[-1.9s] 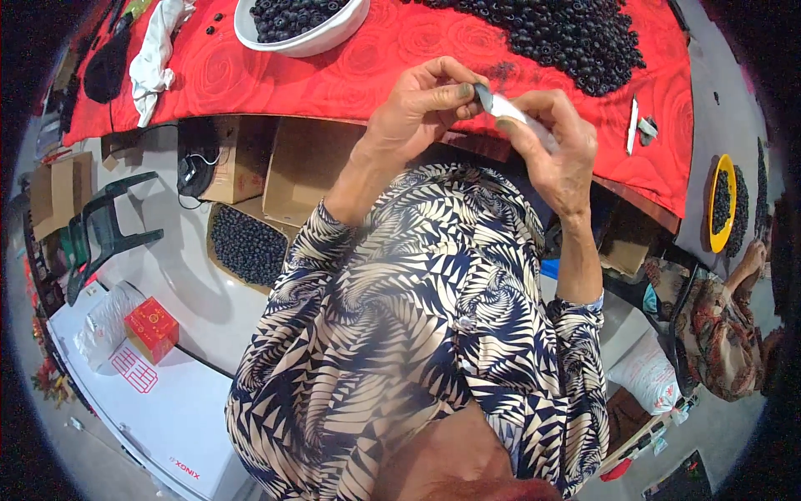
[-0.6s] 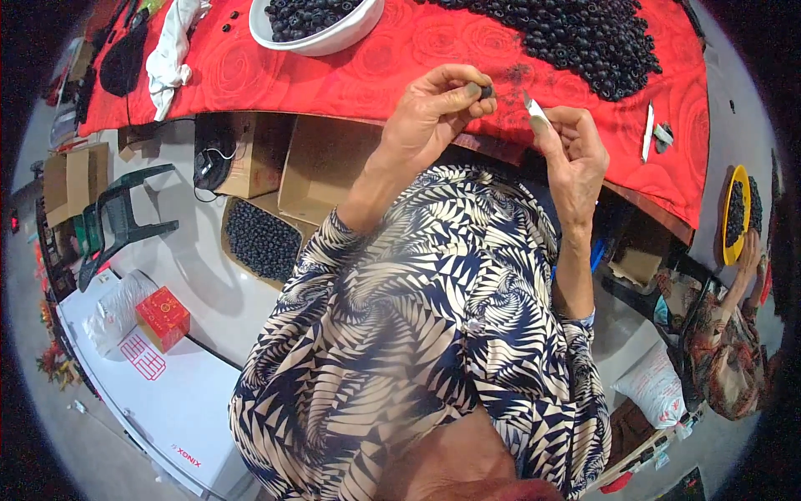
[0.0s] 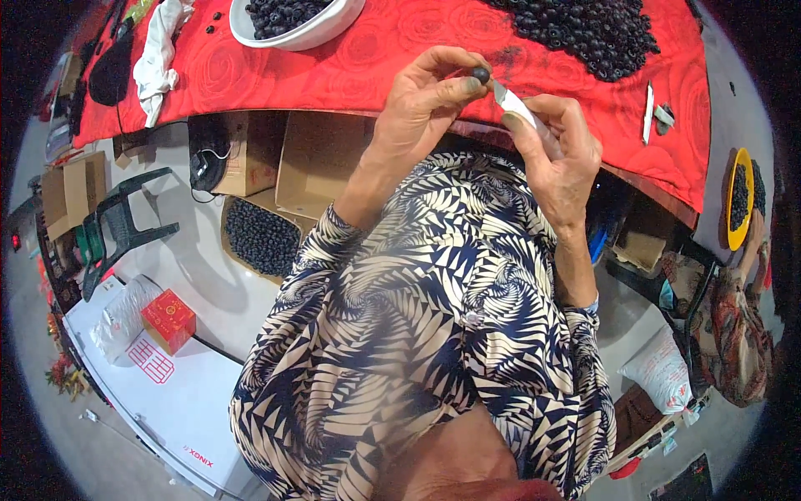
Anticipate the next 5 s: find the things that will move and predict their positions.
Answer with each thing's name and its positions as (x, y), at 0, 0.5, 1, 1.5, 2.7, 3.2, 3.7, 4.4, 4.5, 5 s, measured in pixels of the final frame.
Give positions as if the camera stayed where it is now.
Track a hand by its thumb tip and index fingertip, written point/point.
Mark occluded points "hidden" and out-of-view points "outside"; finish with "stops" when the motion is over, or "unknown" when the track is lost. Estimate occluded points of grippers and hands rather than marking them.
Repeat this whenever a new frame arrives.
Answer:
left hand: (466, 86)/(469, 61) (469, 92)/(473, 66) (469, 93)/(471, 69) (472, 95)/(472, 72) (465, 79)/(470, 68) outside outside outside (420, 1)/outside (467, 65)/(473, 41)

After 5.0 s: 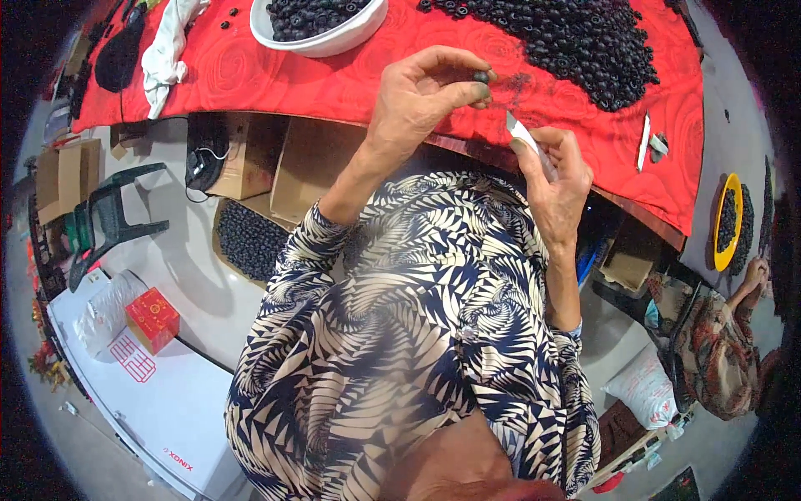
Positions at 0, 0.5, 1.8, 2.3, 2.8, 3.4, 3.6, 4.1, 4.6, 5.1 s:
white-handled knife: (523, 134) (524, 130) (505, 135) (502, 135) (502, 135) (508, 136) (547, 105) (566, 114) (551, 124) (539, 130)
small black bead: (481, 78) (479, 92) (479, 106) (481, 108) (481, 110) (487, 111) (488, 130) (482, 110) (481, 121) (475, 112)
left hand: (478, 89)/(485, 66) (476, 101)/(488, 82) (464, 112)/(472, 91) (465, 115)/(470, 95) (459, 109)/(469, 96) (468, 111)/(477, 103) (472, 132)/(483, 120) (458, 107)/(478, 96) (459, 119)/(477, 107) (464, 113)/(480, 99)
right hand: (516, 146)/(532, 140) (517, 140)/(536, 133) (500, 147)/(521, 136) (495, 149)/(517, 136) (495, 148)/(516, 135) (504, 147)/(522, 134) (543, 119)/(560, 110) (563, 124)/(573, 121) (548, 134)/(559, 129) (535, 140)/(548, 134)

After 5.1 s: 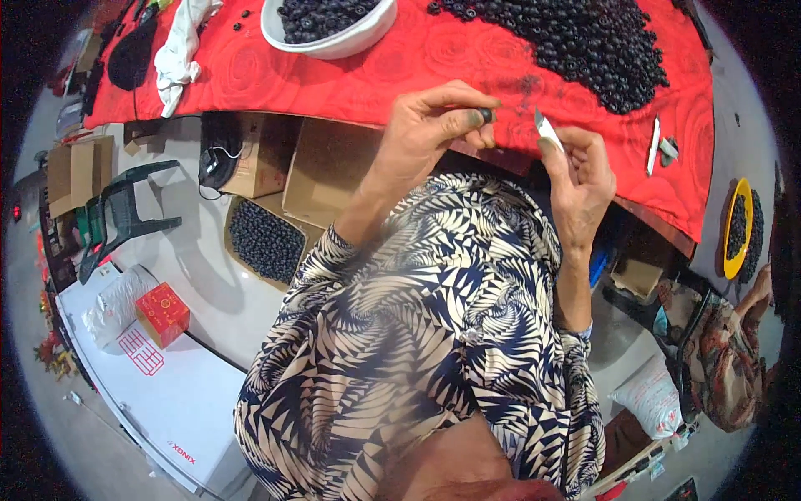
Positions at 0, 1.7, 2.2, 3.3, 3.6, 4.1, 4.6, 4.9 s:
white-handled knife: (548, 133) (544, 140) (542, 139) (528, 134) (525, 137) (516, 140) stops
small black bead: (434, 8) (480, 42) (488, 90) (493, 110) stops
left hand: (474, 115)/(489, 102) (484, 50)/(480, 23) (493, 104)/(495, 80) (489, 116)/(493, 99) (479, 114)/(484, 94) (476, 118)/(484, 98) stops
right hand: (544, 143)/(558, 137) (539, 150)/(551, 145) (536, 150)/(553, 144) (524, 146)/(542, 136) (520, 150)/(540, 139) (511, 154)/(531, 142) stops

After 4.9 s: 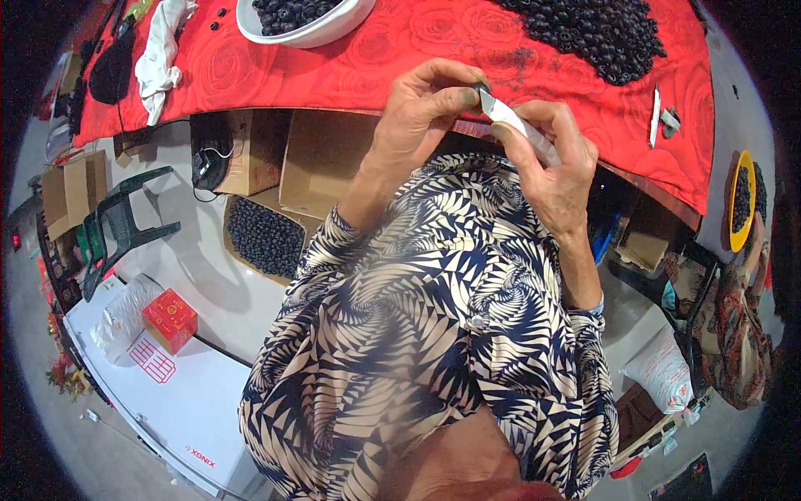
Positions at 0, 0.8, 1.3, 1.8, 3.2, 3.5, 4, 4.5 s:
white-handled knife: (504, 115) (540, 88) (533, 96) (525, 110) (497, 118) (600, 73) (550, 96) (550, 106)
small black bead: (482, 89) (473, 88) (472, 89) (474, 87) (473, 95) (476, 99) (470, 89) (406, 38)
left hand: (463, 98)/(471, 75) (447, 90)/(471, 67) (453, 86)/(471, 76) (459, 86)/(466, 71) (458, 98)/(461, 78) (462, 99)/(472, 82) (458, 90)/(473, 79) (397, 39)/(402, 30)
right hand: (500, 131)/(521, 116) (540, 97)/(550, 95) (533, 107)/(541, 103) (521, 120)/(536, 112) (491, 132)/(513, 116) (596, 87)/(607, 87) (549, 106)/(560, 102) (549, 115)/(561, 109)

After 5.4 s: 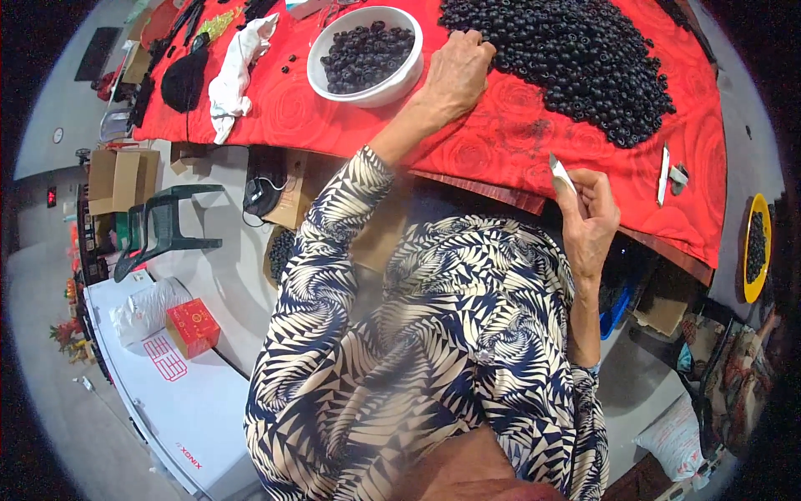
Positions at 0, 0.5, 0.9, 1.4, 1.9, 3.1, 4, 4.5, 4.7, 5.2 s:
white-handled knife: (561, 175) (553, 176) (547, 169) (545, 167) (524, 169) (520, 171) (581, 139) (564, 157) (561, 163) (556, 168)
small black bead: hidden (485, 74) (495, 114) (503, 132) (504, 145) (504, 151) (503, 152) (503, 155) (504, 162) (503, 170)
left hand: (479, 64)/(487, 55) (482, 79)/(483, 60) (485, 121)/(495, 101) (491, 136)/(499, 115) (488, 152)/(497, 132) (484, 152)/(495, 137) (484, 153)/(505, 140) (485, 153)/(504, 141) (486, 162)/(507, 151) (490, 168)/(496, 161)
right hand: (559, 183)/(569, 179) (549, 184)/(560, 180) (545, 181)/(555, 173) (538, 179)/(555, 169) (521, 182)/(540, 169) (515, 184)/(535, 173) (581, 150)/(588, 147) (564, 167)/(573, 165) (559, 172)/(568, 169) (555, 179)/(564, 174)

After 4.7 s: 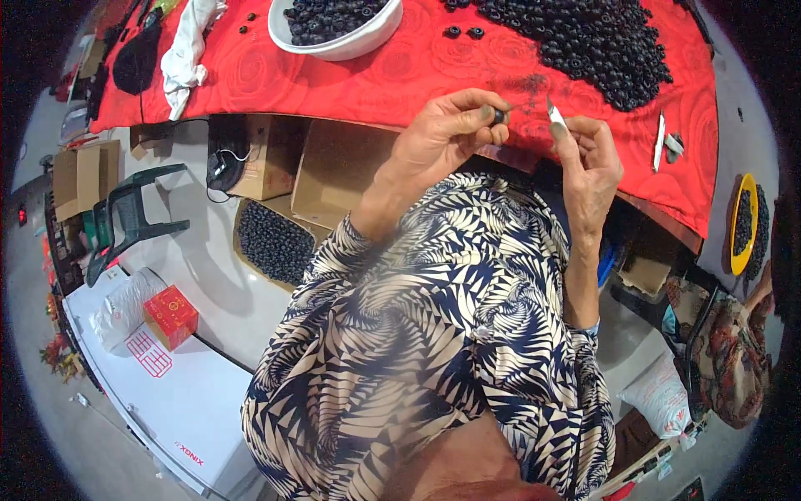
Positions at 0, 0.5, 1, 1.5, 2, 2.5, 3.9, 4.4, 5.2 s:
white-handled knife: (557, 120) (552, 125) (544, 133) (534, 135) (528, 137) (517, 142) (545, 133) (535, 132) (535, 136)
small black bead: (497, 116) (496, 125) (494, 123) (489, 112) (482, 109) (486, 113) (448, 75) hidden hidden
left hand: (477, 116)/(499, 105) (481, 123)/(488, 115) (483, 129)/(491, 106) (477, 115)/(484, 101) (469, 110)/(475, 98) (475, 122)/(478, 100) (444, 82)/(444, 68) (418, 19)/(418, 11) (460, 45)/(462, 29)
right hand: (556, 129)/(565, 127) (552, 137)/(560, 132) (542, 144)/(552, 136) (530, 149)/(545, 139) (524, 150)/(538, 141) (512, 153)/(529, 142) (543, 142)/(555, 138) (532, 144)/(545, 138) (530, 147)/(544, 140)

